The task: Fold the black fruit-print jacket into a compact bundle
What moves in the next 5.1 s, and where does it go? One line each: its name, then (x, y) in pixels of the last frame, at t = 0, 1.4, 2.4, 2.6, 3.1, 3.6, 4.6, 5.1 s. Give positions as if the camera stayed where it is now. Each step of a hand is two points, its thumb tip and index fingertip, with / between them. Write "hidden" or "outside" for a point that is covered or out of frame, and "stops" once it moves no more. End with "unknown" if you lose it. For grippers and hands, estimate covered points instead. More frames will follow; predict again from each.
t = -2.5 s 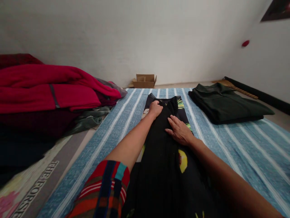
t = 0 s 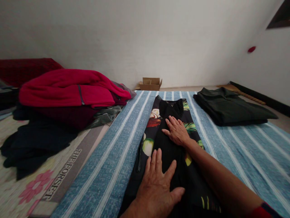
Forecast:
left hand: (180, 192)/(176, 162) (183, 190)/(177, 162) (183, 189)/(177, 159) (183, 189)/(176, 161) (183, 187)/(176, 161) stops
right hand: (163, 130)/(166, 120) (174, 144)/(173, 148) (171, 153)/(172, 155) (175, 148)/(175, 150) unknown

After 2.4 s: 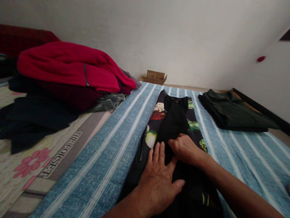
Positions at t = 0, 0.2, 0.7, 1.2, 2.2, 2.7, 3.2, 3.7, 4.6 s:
left hand: (183, 182)/(178, 153) (183, 182)/(178, 155) (183, 180)/(177, 155) (183, 178)/(176, 155) (182, 181)/(177, 154) (183, 179)/(175, 154) (179, 178)/(176, 164) outside/(171, 194) outside/(171, 198)
right hand: (173, 147)/(172, 149) (177, 143)/(176, 145) unknown

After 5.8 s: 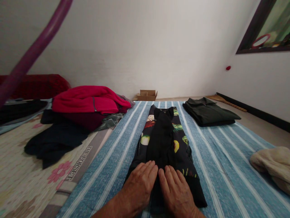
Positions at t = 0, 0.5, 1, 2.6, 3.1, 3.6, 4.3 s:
black fruit-print jacket: (163, 143) (163, 143) (163, 144) hidden (168, 142) (165, 132) (166, 133)
left hand: (147, 182)/(160, 169) (148, 181)/(161, 171) (148, 188)/(159, 178) (175, 152)/(180, 148) unknown
right hand: (166, 185)/(160, 172) (166, 183)/(160, 173) (162, 193)/(159, 181) unknown

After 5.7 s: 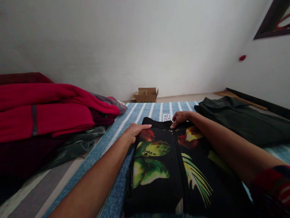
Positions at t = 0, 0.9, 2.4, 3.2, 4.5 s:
black fruit-print jacket: (177, 160) (182, 124) outside outside outside
left hand: (153, 126)/(150, 130) (121, 115)/(112, 82) outside outside outside
right hand: (172, 129)/(174, 127) (209, 101)/(217, 97) outside outside outside

